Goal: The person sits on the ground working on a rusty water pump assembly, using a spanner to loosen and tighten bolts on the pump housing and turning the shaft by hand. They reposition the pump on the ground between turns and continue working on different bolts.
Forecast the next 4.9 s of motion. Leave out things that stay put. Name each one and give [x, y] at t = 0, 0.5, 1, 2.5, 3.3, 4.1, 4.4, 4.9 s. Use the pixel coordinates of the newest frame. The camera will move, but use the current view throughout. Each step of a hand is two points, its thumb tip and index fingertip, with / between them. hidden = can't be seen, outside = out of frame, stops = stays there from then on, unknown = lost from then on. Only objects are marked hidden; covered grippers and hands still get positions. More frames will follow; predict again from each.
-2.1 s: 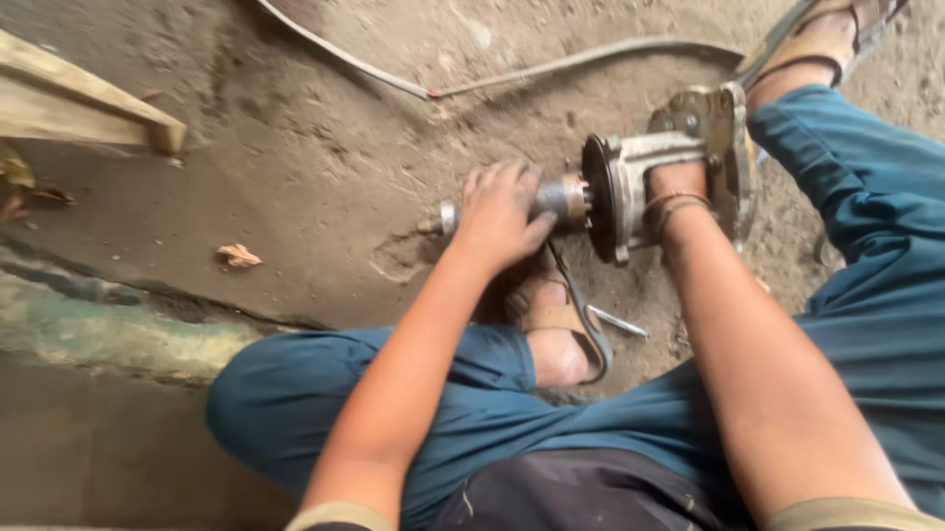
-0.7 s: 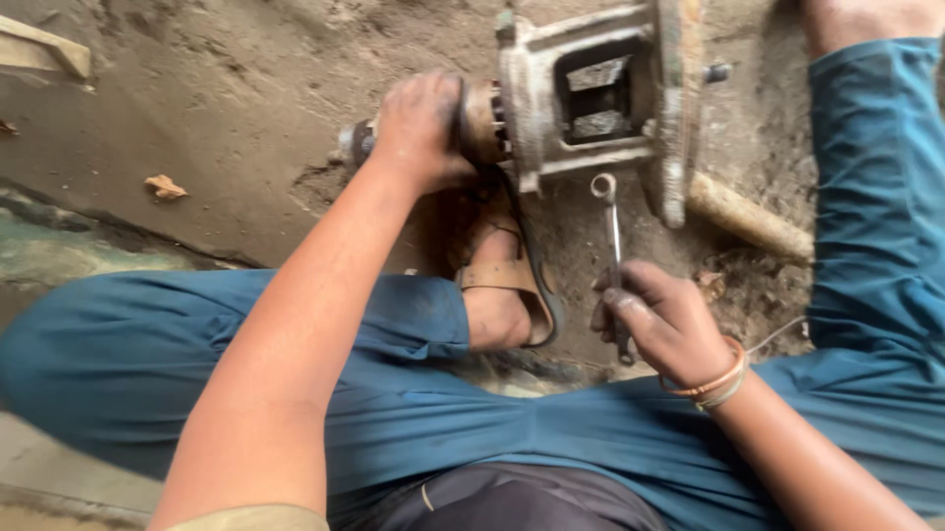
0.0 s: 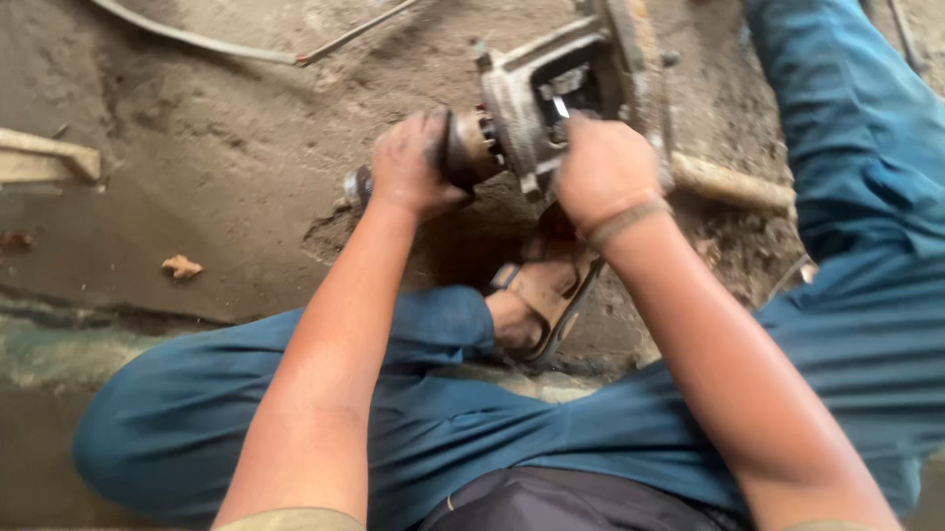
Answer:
rusty water pump assembly with rotor shaft: [517, 125] [523, 125] [535, 133] [535, 131] [540, 124] [530, 125] [529, 128] [539, 125]
steel ring spanner: [563, 112] [569, 125] hidden hidden hidden [581, 107] stops
left hand: [466, 191]/[448, 103] [470, 195]/[451, 112] [481, 201]/[459, 118] [483, 196]/[461, 117] [477, 164]/[462, 111] [479, 173]/[456, 114] [478, 168]/[454, 113] [471, 161]/[458, 115]
right hand: [576, 147]/[573, 138] [581, 145]/[575, 128] [578, 131]/[591, 129] [585, 144]/[600, 142] [586, 81]/[615, 81] [605, 147]/[610, 153] [596, 143]/[603, 149] [582, 101]/[603, 100]

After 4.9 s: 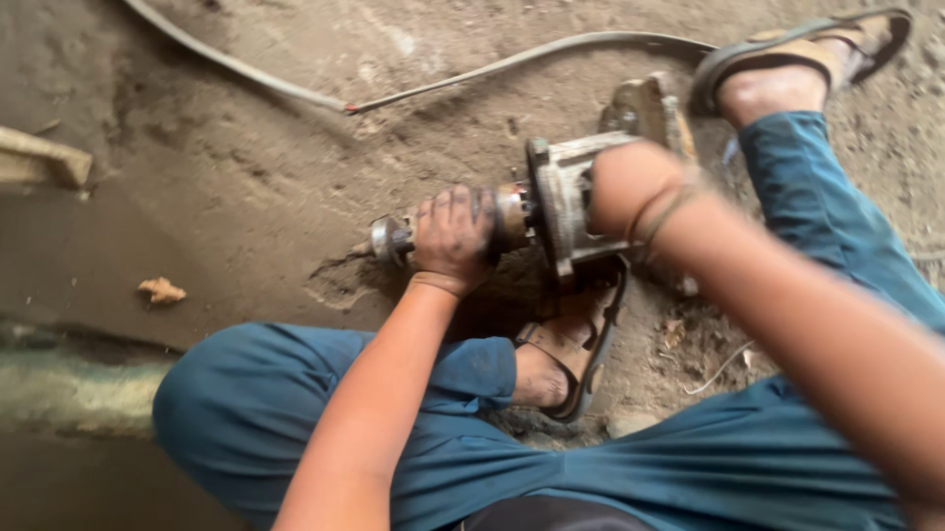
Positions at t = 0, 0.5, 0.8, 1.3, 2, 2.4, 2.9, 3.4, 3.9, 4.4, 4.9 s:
rusty water pump assembly with rotor shaft: [555, 209] [553, 209] [548, 205] [524, 208] [481, 221] [505, 223] [530, 224] [532, 225] [540, 222] [546, 215] [539, 215]
steel ring spanner: [598, 207] [599, 206] [600, 206] [563, 224] [548, 254] [577, 249] [605, 234] [596, 251] [602, 244] [600, 247] [597, 251]
left hand: [485, 227]/[484, 187] [486, 229]/[484, 187] [486, 231]/[481, 184] [483, 234]/[468, 185] [450, 255]/[440, 197] [473, 251]/[453, 199] [481, 239]/[469, 196] [484, 243]/[470, 199] [489, 240]/[476, 196] stops
right hand: [603, 202]/[618, 203] [635, 208]/[653, 214] [609, 241]/[613, 247] [570, 261]/[574, 242] [552, 315]/[560, 269] [580, 291]/[580, 256] [614, 263]/[612, 233] [602, 288]/[603, 250] [604, 264]/[601, 230] [625, 218]/[640, 228] [603, 271]/[600, 244]

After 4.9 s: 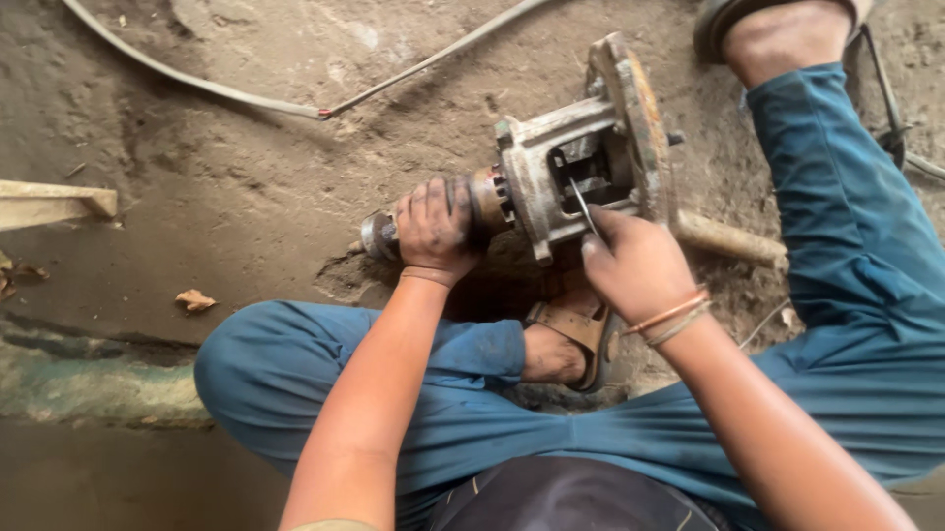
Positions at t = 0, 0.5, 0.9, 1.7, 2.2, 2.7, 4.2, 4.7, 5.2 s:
steel ring spanner: [589, 221] [583, 222] [603, 205] [591, 229] [603, 213] [520, 112] [641, 224] [630, 217] [631, 219]
right hand: [595, 242]/[594, 213] [590, 249]/[593, 214] [614, 238]/[606, 207] [597, 272]/[599, 222] [611, 251]/[606, 206] [507, 105]/[494, 129] [670, 261]/[656, 248] [627, 219]/[624, 215] [625, 216]/[629, 212]

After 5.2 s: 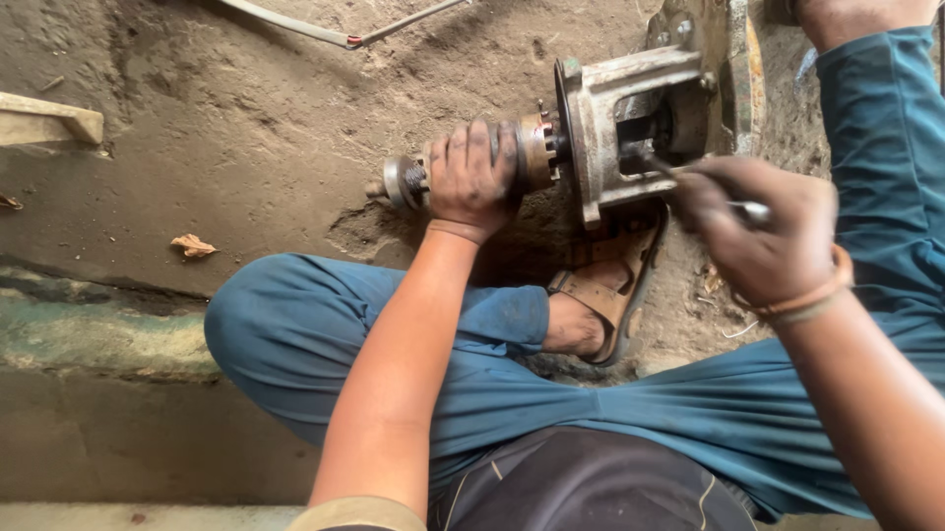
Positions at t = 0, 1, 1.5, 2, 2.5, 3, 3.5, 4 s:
steel ring spanner: [697, 186] [704, 190] [701, 160] [687, 156] [681, 144] [724, 157] [684, 115] [649, 78]
left hand: [503, 154]/[501, 116] [504, 153]/[496, 112] [505, 150]/[497, 112] [505, 144]/[500, 105] [590, 50]/outside [617, 41]/[600, 52] [620, 45]/[595, 46] [624, 102]/outside
right hand: [693, 182]/[693, 179] [730, 182]/[708, 193] [716, 113]/[684, 146] [686, 103]/[662, 152] [689, 90]/[677, 125] [707, 121]/[677, 109] outside outside

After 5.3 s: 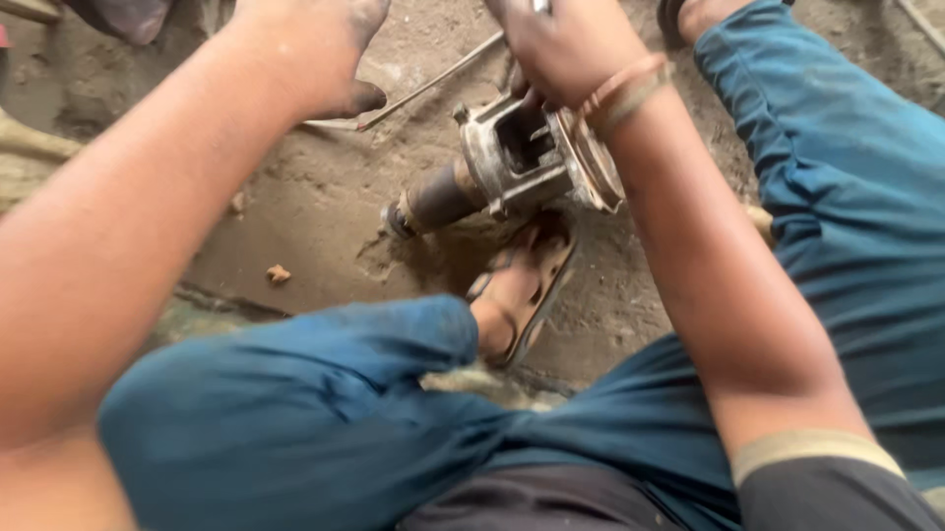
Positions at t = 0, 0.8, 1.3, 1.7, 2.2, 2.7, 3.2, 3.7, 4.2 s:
rusty water pump assembly with rotor shaft: [490, 165] [495, 165] [496, 167] [502, 162] [507, 162] [501, 149] [488, 149] [483, 155] [511, 160]
steel ring spanner: [529, 37] [552, 182] [551, 193] [548, 179] [516, 136] [505, 139] [535, 167] [549, 183] [574, 209]
left hand: [376, 108]/[368, 23] [486, 183]/[505, 139] [522, 127]/[536, 119] [530, 114]/[540, 116] [523, 121]/[533, 123] [523, 99]/[533, 105] [530, 86]/[534, 98] [532, 84]/[537, 96] [524, 104]/[532, 109]
right hand: outside/[509, 31] [553, 179]/[554, 166] [559, 197]/[552, 181] [544, 170]/[537, 162] [504, 118]/[511, 129] [489, 125]/[506, 139] [526, 171]/[534, 157] [547, 189]/[546, 177] [557, 205]/[551, 211]

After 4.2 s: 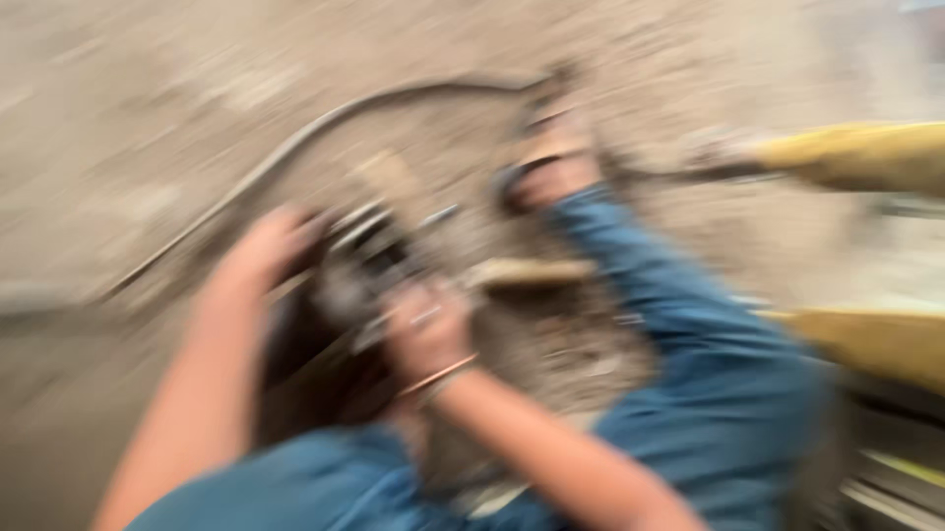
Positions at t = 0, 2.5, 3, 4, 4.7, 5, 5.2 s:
rusty water pump assembly with rotor shaft: [349, 283] hidden [340, 288] [330, 298] [323, 290] stops
steel ring spanner: [421, 310] hidden [400, 309] [375, 297] [357, 252] [354, 251] [372, 263]
left hand: [334, 219]/[337, 220] [483, 129]/[463, 134] [340, 226]/[330, 226] [345, 231]/[324, 232] [324, 198]/[328, 219] [323, 196]/[325, 212] [322, 198]/[325, 208]
right hand: [402, 311]/[399, 318] [556, 92]/[552, 96] [392, 318]/[388, 293] [360, 300]/[356, 288] [333, 247]/[332, 243] [336, 255]/[329, 239] [360, 265]/[350, 245]

